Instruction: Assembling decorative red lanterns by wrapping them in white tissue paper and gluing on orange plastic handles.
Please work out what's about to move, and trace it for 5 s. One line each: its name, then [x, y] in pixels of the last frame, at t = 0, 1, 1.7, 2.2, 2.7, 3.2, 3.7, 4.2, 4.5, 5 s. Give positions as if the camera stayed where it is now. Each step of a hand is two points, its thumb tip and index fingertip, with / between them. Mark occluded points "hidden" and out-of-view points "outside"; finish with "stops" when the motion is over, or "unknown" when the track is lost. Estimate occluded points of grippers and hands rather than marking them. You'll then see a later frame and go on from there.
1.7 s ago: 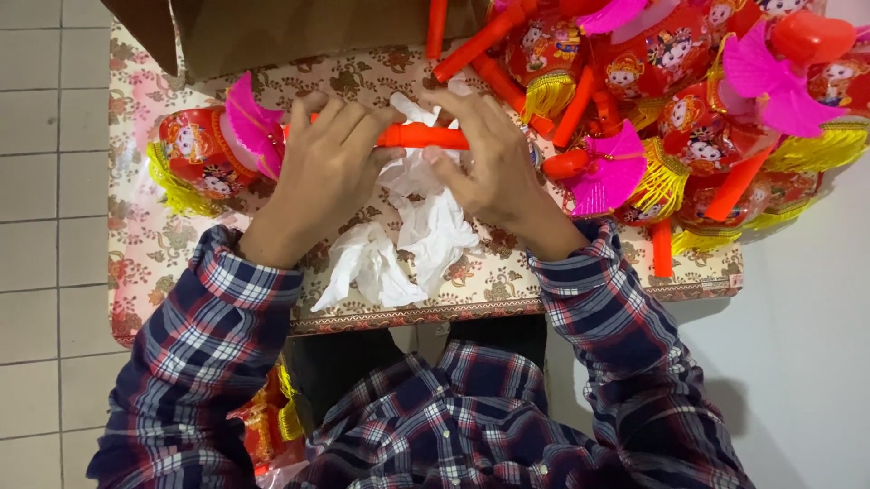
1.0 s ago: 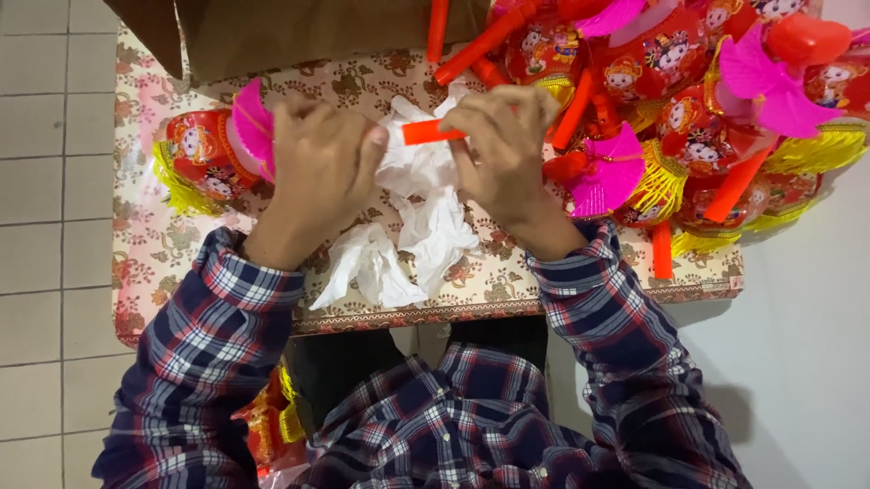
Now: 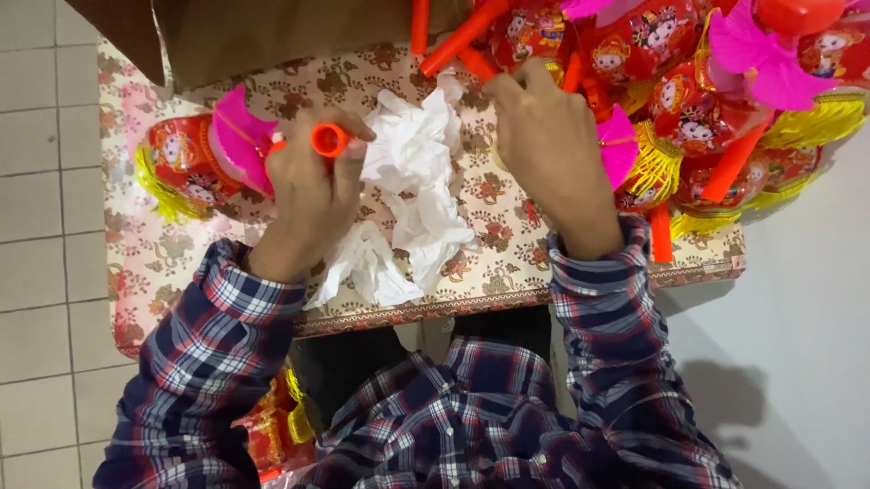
orange plastic handle tube: [328, 141] [395, 163] [395, 164] [395, 168] [372, 154] [401, 125] [426, 131] [441, 111] [439, 116] [465, 127]
orange tapered handle cap with string: [277, 144] hidden hidden hidden hidden [373, 172] [359, 129] [363, 128] [362, 129] [379, 143]
blue and white battery: [489, 132] [453, 113] [433, 159] hidden hidden hidden hidden hidden hidden hidden
blue and white battery: [501, 133] [468, 112] [447, 159] [405, 167] [366, 147] [385, 102] [389, 121] hidden hidden hidden
left hand: [354, 143]/[358, 134] [391, 162]/[396, 161] [401, 173]/[403, 152] [413, 175]/[405, 152] [401, 168]/[408, 132] [418, 193]/[372, 80] [382, 147]/[353, 104] [382, 141]/[371, 108] [383, 143]/[371, 111] [392, 158]/[382, 131]
right hand: [494, 102]/[488, 89] [448, 129]/[466, 102] [420, 172]/[424, 142] [399, 182]/[408, 173] [374, 178]/[382, 111] [404, 146]/[404, 106] [433, 145]/[415, 118] [442, 116]/[421, 92] [439, 123]/[418, 94] [454, 96]/[460, 101]

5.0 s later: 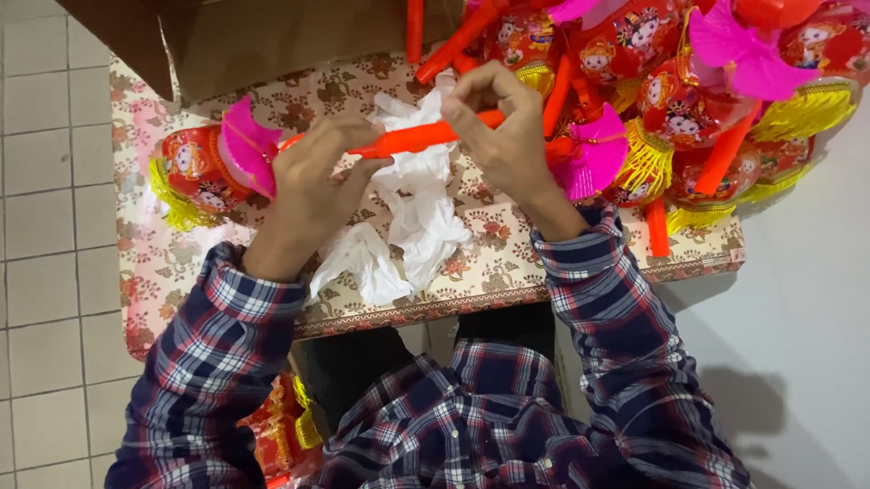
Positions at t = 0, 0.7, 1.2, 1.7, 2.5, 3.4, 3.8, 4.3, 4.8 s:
red lantern with pink top and yellow tassel: [207, 168] [207, 168] [207, 168] [207, 168] [207, 168] [207, 168] [207, 168] [209, 161] [290, 139]
orange plastic handle tube: [457, 129] [445, 116] [441, 115] [429, 110] [428, 127] [422, 128] [425, 141] [419, 117] [442, 96]
orange tapered handle cap with string: [375, 147] [367, 141] [358, 136] [345, 126] [354, 128] [348, 127] [355, 135] [366, 80] [413, 38]
left hand: [388, 161]/[377, 136] [383, 150]/[366, 129] [377, 148]/[364, 124] [364, 129]/[351, 109] [371, 135]/[358, 112] [363, 137]/[351, 113] [367, 142]/[362, 116] [335, 125]/[322, 100] [291, 155]/[216, 80]
right hand: [445, 100]/[451, 104] [460, 82]/[463, 109] [455, 87]/[461, 112] [447, 100]/[454, 99] [447, 91]/[451, 128] [414, 133]/[415, 124] [415, 134]/[403, 141] [427, 107]/[418, 129] [446, 91]/[428, 75]

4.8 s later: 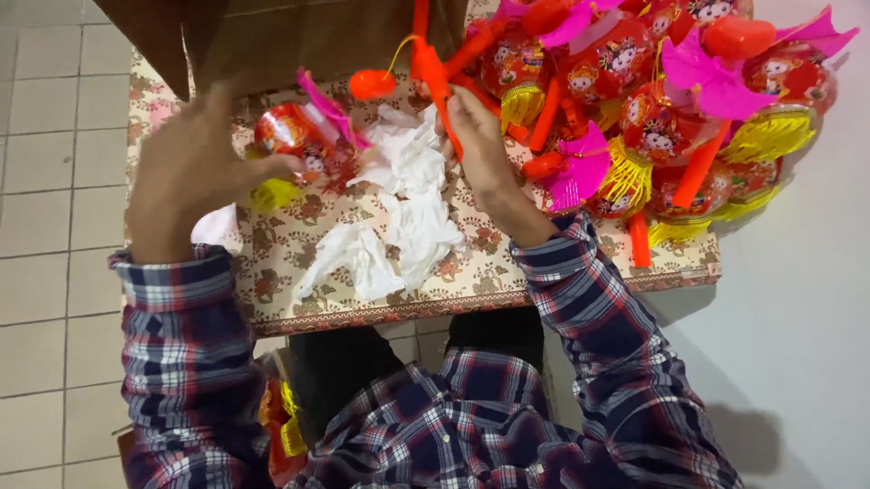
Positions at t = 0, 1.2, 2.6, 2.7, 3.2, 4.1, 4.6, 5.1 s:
red lantern with pink top and yellow tassel: [302, 141] [339, 116] [300, 106] [282, 107] [275, 124] [259, 135] stops
orange plastic handle tube: [446, 109] [478, 91] [463, 97] [460, 111] [454, 139] [435, 154] [424, 155] [427, 152]
orange tapered handle cap with string: [423, 56] [477, 46] [448, 67] [431, 86] [409, 136] [400, 154] [387, 157] [385, 159]
left hand: [305, 153]/[240, 82] [302, 111]/[333, 101] [292, 114]/[276, 80] [278, 116]/[258, 70] [252, 123]/[249, 110] [400, 147]/[390, 138] [383, 152]/[381, 141] [380, 153]/[383, 142]
right hand: [450, 103]/[434, 90] [488, 96]/[461, 109] [467, 100]/[446, 115] [452, 106]/[443, 107] [440, 128]/[439, 136] [414, 150]/[417, 151] [394, 161]/[401, 138] [403, 167]/[414, 140]

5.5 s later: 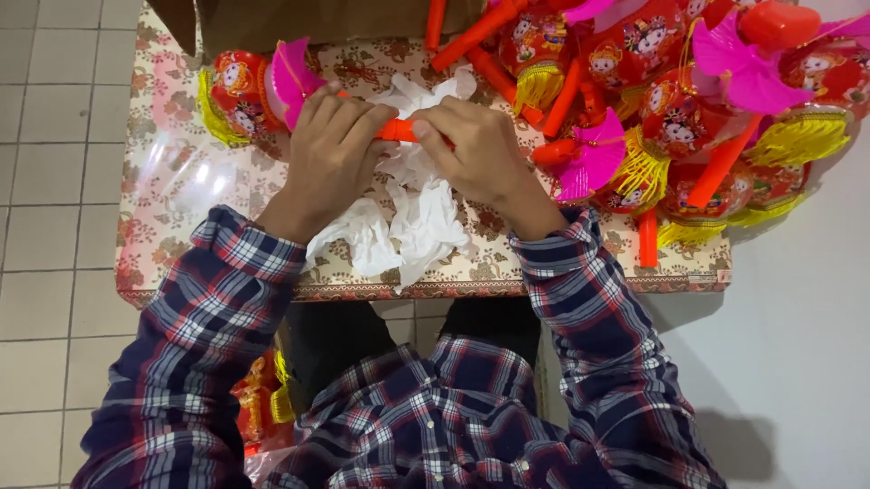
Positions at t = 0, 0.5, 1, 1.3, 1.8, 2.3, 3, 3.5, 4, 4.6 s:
orange plastic handle tube: [432, 133] [434, 136] [433, 128] [433, 132] [435, 137] [435, 129] [425, 125] [407, 106] [394, 106] [415, 117]
blue and white battery: hidden hidden hidden hidden hidden hidden [435, 113] [466, 134] [489, 149] hidden
left hand: [386, 124]/[390, 112] [388, 127]/[387, 114] [393, 127]/[384, 109] [389, 125]/[389, 112] [389, 127]/[393, 112] [399, 132]/[385, 117] [431, 137]/[404, 123] [425, 133]/[390, 127] [406, 129]/[375, 136] [415, 134]/[374, 104]
right hand: [416, 127]/[414, 118] [405, 146]/[414, 113] [410, 137]/[416, 112] [411, 130]/[411, 114] [414, 136]/[410, 110] [407, 135]/[413, 114] [421, 127]/[422, 94] [512, 70]/[509, 77] [478, 157]/[487, 150] [463, 92]/[437, 110]

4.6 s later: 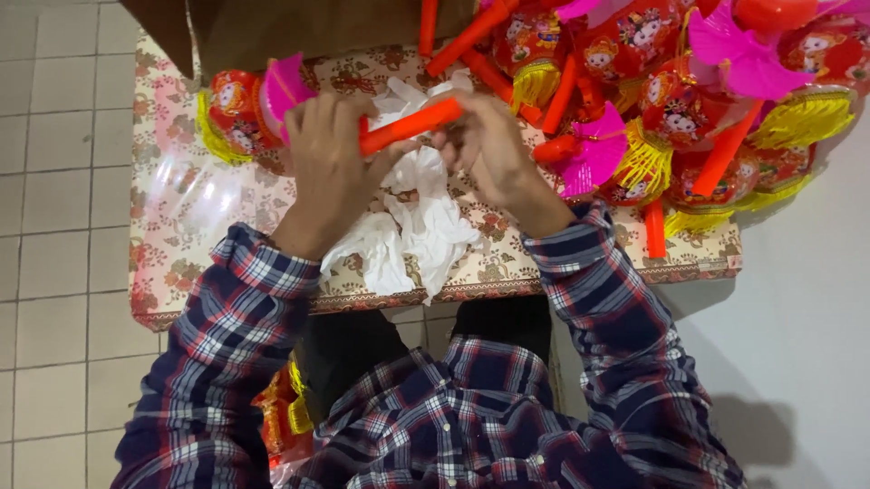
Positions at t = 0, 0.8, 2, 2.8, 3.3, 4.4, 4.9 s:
orange plastic handle tube: [412, 125] [408, 117] [394, 106] [445, 130] [444, 136] stops
blue and white battery: hidden [465, 87] [490, 141] hidden hidden hidden hidden
left hand: [413, 143]/[370, 115] [398, 136]/[370, 125] [376, 131]/[371, 129] [397, 152]/[390, 108] [395, 147]/[398, 126] [400, 151]/[400, 136] [398, 143]/[396, 130]
right hand: [458, 97]/[433, 117] [487, 59]/[450, 77] [476, 180]/[488, 126] [428, 133]/[432, 111] [428, 143]/[416, 118] [427, 135]/[431, 126] [433, 126]/[433, 120]

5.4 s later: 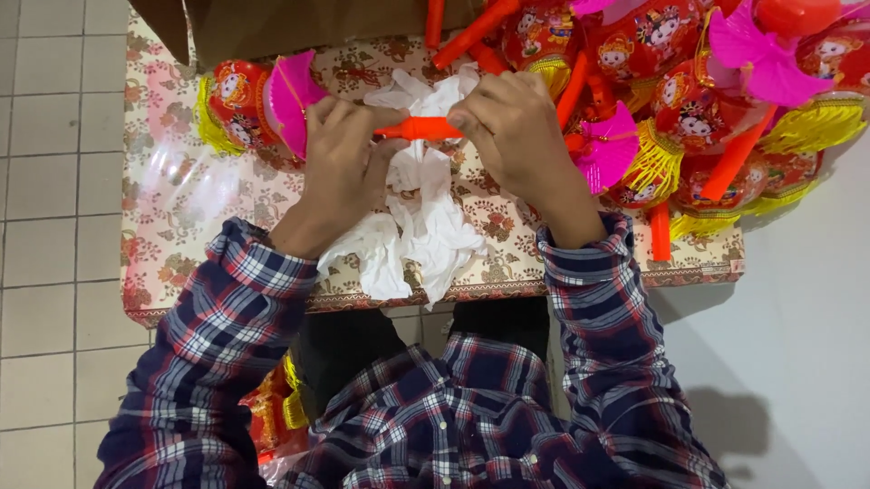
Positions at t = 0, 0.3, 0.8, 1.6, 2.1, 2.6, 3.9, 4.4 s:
red lantern with pink top and yellow tassel: [252, 105] [252, 105] [252, 105] [252, 105] [252, 105] [252, 105] [252, 105] [271, 85]
orange plastic handle tube: [453, 128] [448, 115] [453, 133] [450, 135] [448, 139] [426, 109] [416, 213] hidden
orange tapered handle cap with string: [397, 129] [389, 123] [400, 129] [398, 132] [400, 145] [363, 122] [366, 183] [366, 183]
crumpled white tissue paper: [423, 105] [423, 105] [423, 105] [423, 105] [423, 105] [423, 105] [416, 133] [404, 215]
crumpled white tissue paper: [443, 238] [443, 238] [443, 238] [443, 238] [443, 238] [443, 238] [421, 160] [399, 217]
left hand: [405, 134]/[400, 120] [400, 130]/[392, 114] [402, 132]/[403, 121] [402, 135]/[398, 125] [414, 155]/[408, 131] [382, 121]/[371, 102] [292, 150]/[275, 63] [303, 89]/outside
right hand: [449, 118]/[459, 116] [436, 137]/[449, 93] [455, 110]/[447, 90] [449, 122]/[455, 140] [437, 128]/[440, 102] [400, 210]/[370, 133] [402, 174]/[390, 131] [390, 224]/[370, 190]

